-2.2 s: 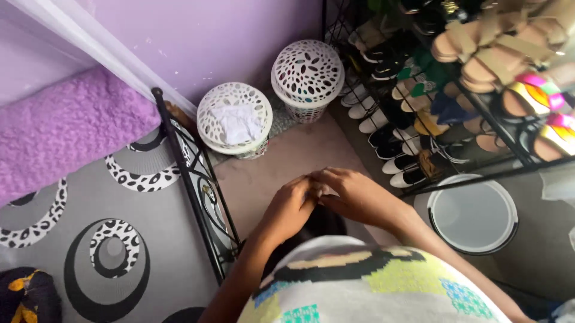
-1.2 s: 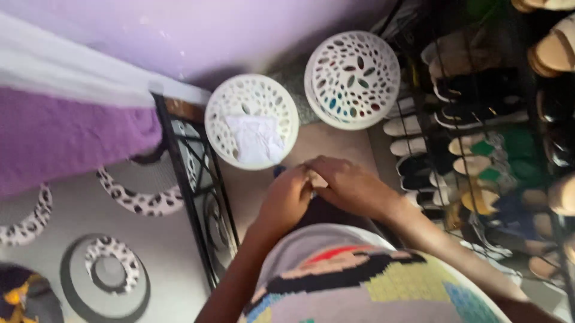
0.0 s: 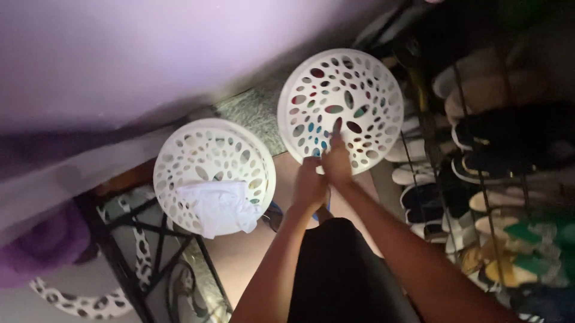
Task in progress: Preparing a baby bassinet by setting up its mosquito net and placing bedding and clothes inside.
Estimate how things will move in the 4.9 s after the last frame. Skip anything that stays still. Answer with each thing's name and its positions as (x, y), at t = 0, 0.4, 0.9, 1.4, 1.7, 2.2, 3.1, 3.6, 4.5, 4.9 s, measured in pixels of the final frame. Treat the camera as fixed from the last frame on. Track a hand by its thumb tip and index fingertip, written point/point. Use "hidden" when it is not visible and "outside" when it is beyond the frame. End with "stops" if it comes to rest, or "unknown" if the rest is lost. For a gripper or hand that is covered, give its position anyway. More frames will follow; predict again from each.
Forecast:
white perforated basket lid: (214, 176) (214, 176) (240, 180) (263, 206) (326, 192) (381, 104) (357, 139) stops
white baby garment: (218, 207) (248, 220) (232, 216) (250, 275) (319, 244) (365, 128) (339, 160) stops
pile of pastel baby clothes: hidden hidden hidden (220, 179) (220, 179) (220, 179) (241, 168) (238, 171) (236, 183) (245, 185)
left hand: (327, 178)/(325, 164) (258, 221)/(243, 207) (241, 225)/(222, 211) (240, 282)/(223, 272) (263, 283)/(244, 267) (294, 254)/(289, 246) (239, 173)/(207, 176) (234, 194)/(210, 192) (247, 208)/(232, 192) (237, 209)/(217, 185)
right hand: (325, 156)/(332, 140) (268, 214)/(261, 193) (246, 212)/(239, 199) (290, 240)/(297, 226) (352, 213)/(363, 199) (405, 109)/(413, 107) (269, 153)/(273, 129) (268, 207)/(250, 184) (239, 159)/(224, 147) (255, 181)/(245, 171)

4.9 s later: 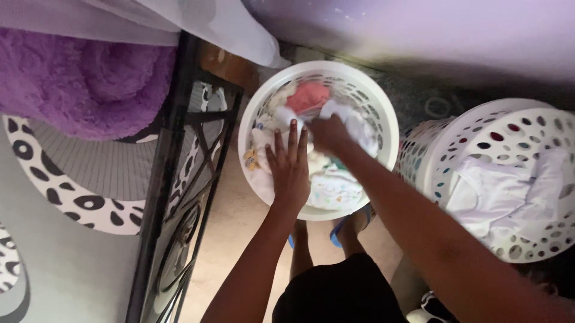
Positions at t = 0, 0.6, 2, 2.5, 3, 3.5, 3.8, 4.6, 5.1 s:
pile of pastel baby clothes: (319, 148) (317, 154) (318, 136) (316, 142) (320, 134) (318, 97) (318, 89) (321, 71) (324, 103)
white laundry basket: (318, 141) (318, 141) (318, 141) (318, 141) (318, 141) (324, 104) (318, 105) (316, 101) (309, 123)
left hand: (301, 170)/(304, 129) (302, 173)/(313, 144) (286, 163)/(264, 146) (294, 146)/(305, 116) (301, 167)/(299, 142) (334, 196)/(335, 181) (333, 192)/(329, 174) (335, 172)/(321, 163) (311, 176)/(310, 168)
right hand: (317, 148)/(311, 130) (324, 143)/(337, 142) (318, 149)/(320, 122) (317, 183)/(322, 147) (337, 156)/(322, 143) (348, 87)/(346, 69) (346, 61)/(343, 56) (360, 52)/(357, 45) (354, 74)/(352, 75)

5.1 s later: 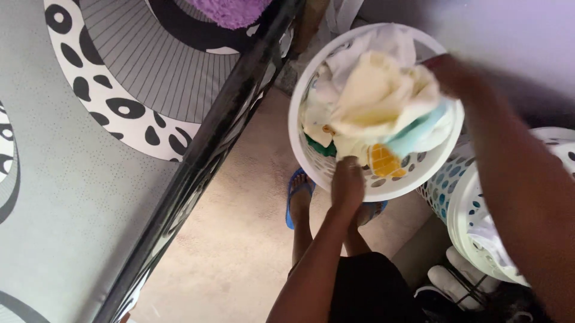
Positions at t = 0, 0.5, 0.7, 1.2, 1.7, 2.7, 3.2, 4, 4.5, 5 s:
white perforated basket lid: outside outside outside outside outside (440, 146) stops
white baby garment: (490, 240) (490, 240) (490, 240) (566, 221) outside (413, 208) hidden hidden hidden hidden
white perforated basket lid: (505, 180) (505, 180) (505, 180) (505, 180) (505, 180) (510, 195) (369, 180) (378, 196) stops
pile of pastel baby clothes: (382, 99) (398, 110) (432, 138) (432, 138) (432, 138) hidden hidden hidden hidden hidden
white laundry basket: (376, 112) (410, 140) stops
bunch of colorful striped clothes: hidden hidden hidden hidden hidden hidden outside (483, 157) (560, 286) (531, 274)
cream cloth sheet: hidden hidden hidden hidden hidden hidden hidden hidden outside (564, 182)
left hand: (359, 170)/(358, 162) (354, 159)/(330, 153) (375, 173)/(335, 162) (549, 196)/(542, 156) (471, 219)/(452, 172) (559, 188)/(563, 147) (317, 200)/(315, 167) (568, 237)/outside (568, 260)/outside (530, 199)/(518, 185)
right hand: (417, 76)/(413, 76) (390, 168)/(382, 140) (422, 192)/(418, 166) outside outside outside (497, 313)/(483, 272) (493, 140)/(502, 146) outside (568, 308)/(563, 296)

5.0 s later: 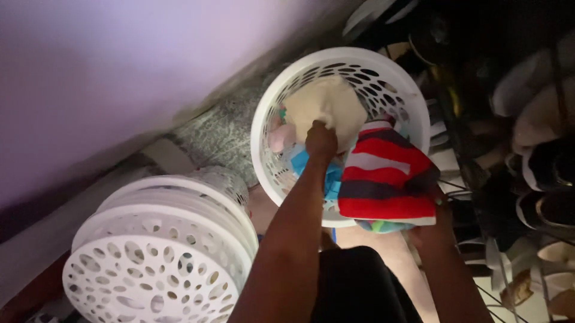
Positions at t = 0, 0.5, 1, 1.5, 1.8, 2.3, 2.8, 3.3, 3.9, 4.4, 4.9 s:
bunch of colorful striped clothes: (388, 178) (337, 126) (316, 155) (316, 155) (316, 155) hidden hidden hidden hidden hidden hidden
cream cloth sheet: (325, 108) (230, 217) outside outside outside outside outside outside outside outside outside
left hand: (333, 129)/(322, 124) (228, 286)/(202, 255) outside unknown
right hand: (409, 194)/(412, 180) (343, 156)/(362, 143) outside/(166, 316) outside unknown

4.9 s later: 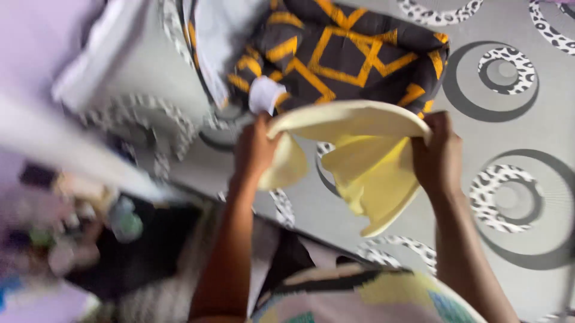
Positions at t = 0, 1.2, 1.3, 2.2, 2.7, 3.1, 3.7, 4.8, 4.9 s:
cream cloth sheet: (350, 153) (393, 16) (393, 16) (390, 39) (390, 23) outside (385, 13) (378, 7) (378, 14)
small black and yellow pillow: (274, 49) (274, 49) outside (260, 57) stops
left hand: (281, 128)/(267, 114) (319, 33)/(304, 34) (315, 13)/(307, 32) (296, 132)/(298, 134) (322, 32)/(331, 32) outside (296, 33)/(301, 32) (334, 42)/(331, 14) (355, 41)/(357, 14)
right hand: (413, 130)/(423, 123) (375, 99)/(377, 82) (369, 100)/(373, 84) (429, 80)/(431, 85) (470, 45)/(464, 38) outside (457, 78)/(475, 71) (412, 59)/(439, 46) (370, 57)/(394, 30)

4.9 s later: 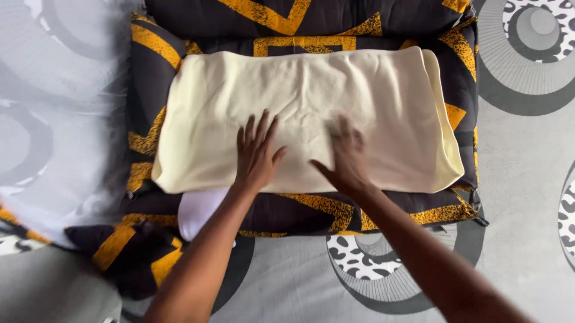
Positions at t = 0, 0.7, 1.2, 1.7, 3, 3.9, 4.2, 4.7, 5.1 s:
cream cloth sheet: (307, 122) (322, 107) (320, 109) (315, 128) (297, 107) (300, 132) (315, 107) (319, 105) (312, 117)
left hand: (279, 146)/(267, 113) (251, 84)/(231, 60) (212, 80)/(197, 62) (227, 148)/(202, 127) (207, 90)/(177, 60) (236, 163)/(224, 163) (259, 153)/(226, 116) (270, 132)/(219, 100) (267, 140)/(219, 101)
right hand: (311, 163)/(331, 121) (384, 50)/(422, 19) (404, 48)/(434, 20) (389, 136)/(414, 106) (387, 63)/(420, 26) (346, 173)/(364, 167) (267, 114)/(262, 73) (221, 74)/(223, 43) (265, 117)/(256, 83)

